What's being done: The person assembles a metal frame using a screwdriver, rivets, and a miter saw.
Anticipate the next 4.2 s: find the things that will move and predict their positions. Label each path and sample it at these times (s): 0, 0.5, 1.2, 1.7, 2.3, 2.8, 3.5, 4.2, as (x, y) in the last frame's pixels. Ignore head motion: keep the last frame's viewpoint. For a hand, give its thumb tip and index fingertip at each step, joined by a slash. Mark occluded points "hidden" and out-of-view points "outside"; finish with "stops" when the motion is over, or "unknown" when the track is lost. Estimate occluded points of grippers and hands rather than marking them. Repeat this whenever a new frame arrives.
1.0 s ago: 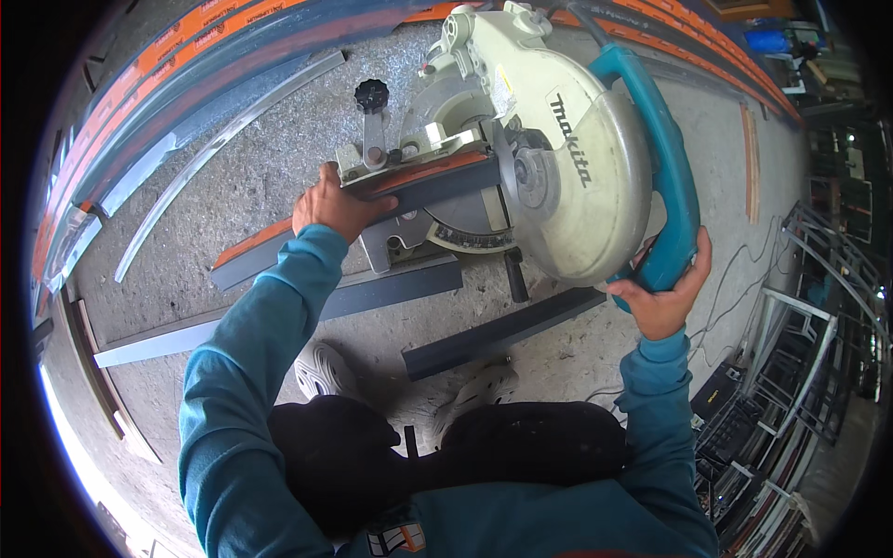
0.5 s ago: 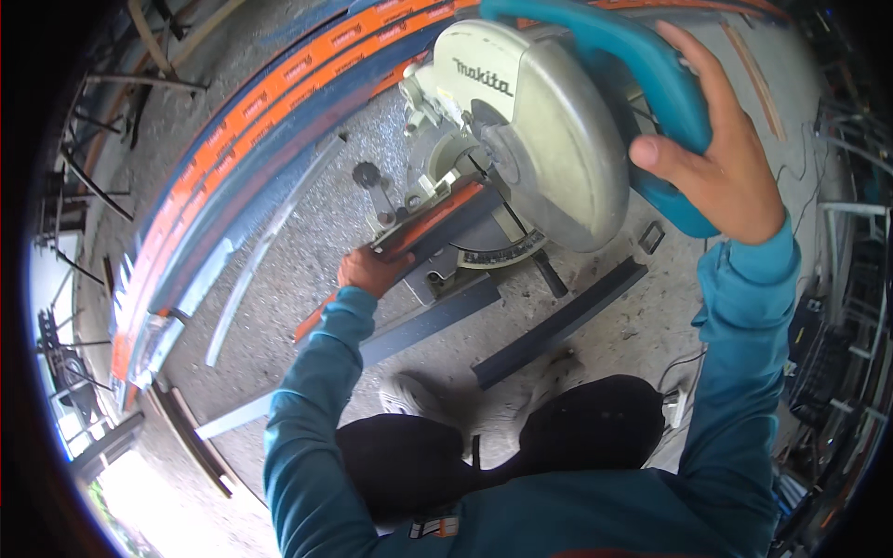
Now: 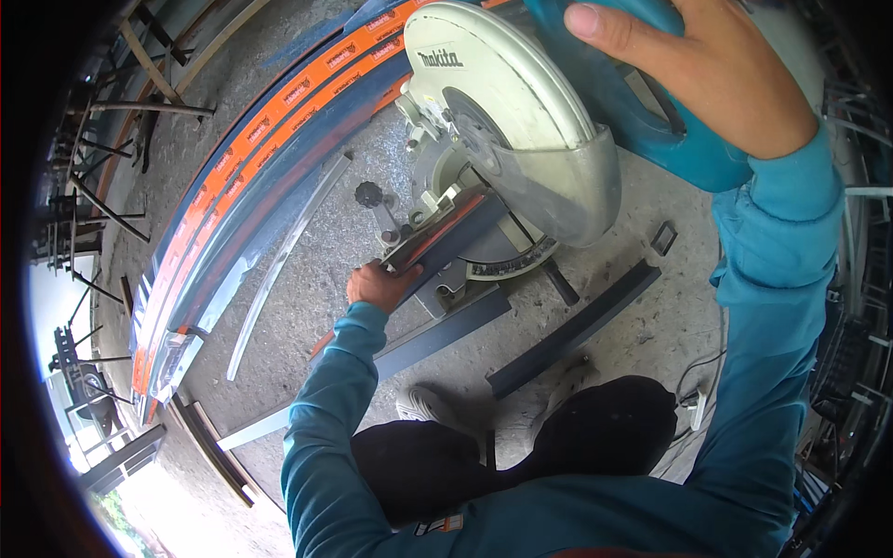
dark gray aluminum profile with orange film: (413, 265) (423, 302) hidden hidden hidden hidden hidden hidden
Makita miter saw with teal handle: (505, 123) (526, 128) (631, 53) (631, 53) hidden hidden hidden hidden
left hand: (417, 270)/(387, 277) (411, 316)/(386, 301) unknown
right hand: (545, 24)/outside (589, 2)/outside unknown

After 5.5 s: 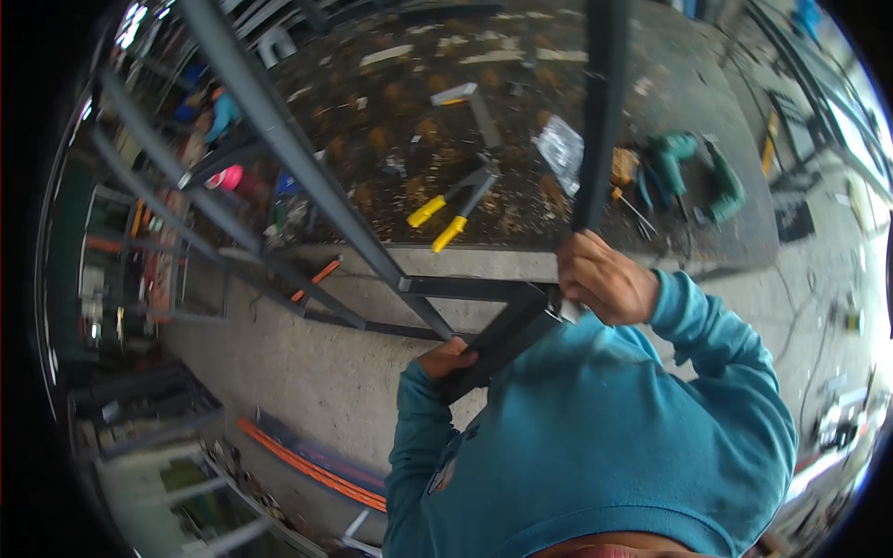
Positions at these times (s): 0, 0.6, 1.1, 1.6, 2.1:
dark gray aluminum profile with orange film: (498, 345) (484, 340) (464, 342) (466, 340) (472, 331)
left hand: (477, 352)/(483, 366) (487, 333)/(467, 343) (460, 338)/(448, 345) (451, 343)/(437, 349) (452, 342)/(441, 346)
right hand: (572, 292)/(571, 286) (585, 269)/(585, 272) (558, 292)/(557, 289) (553, 282)/(549, 281) (562, 271)/(556, 266)

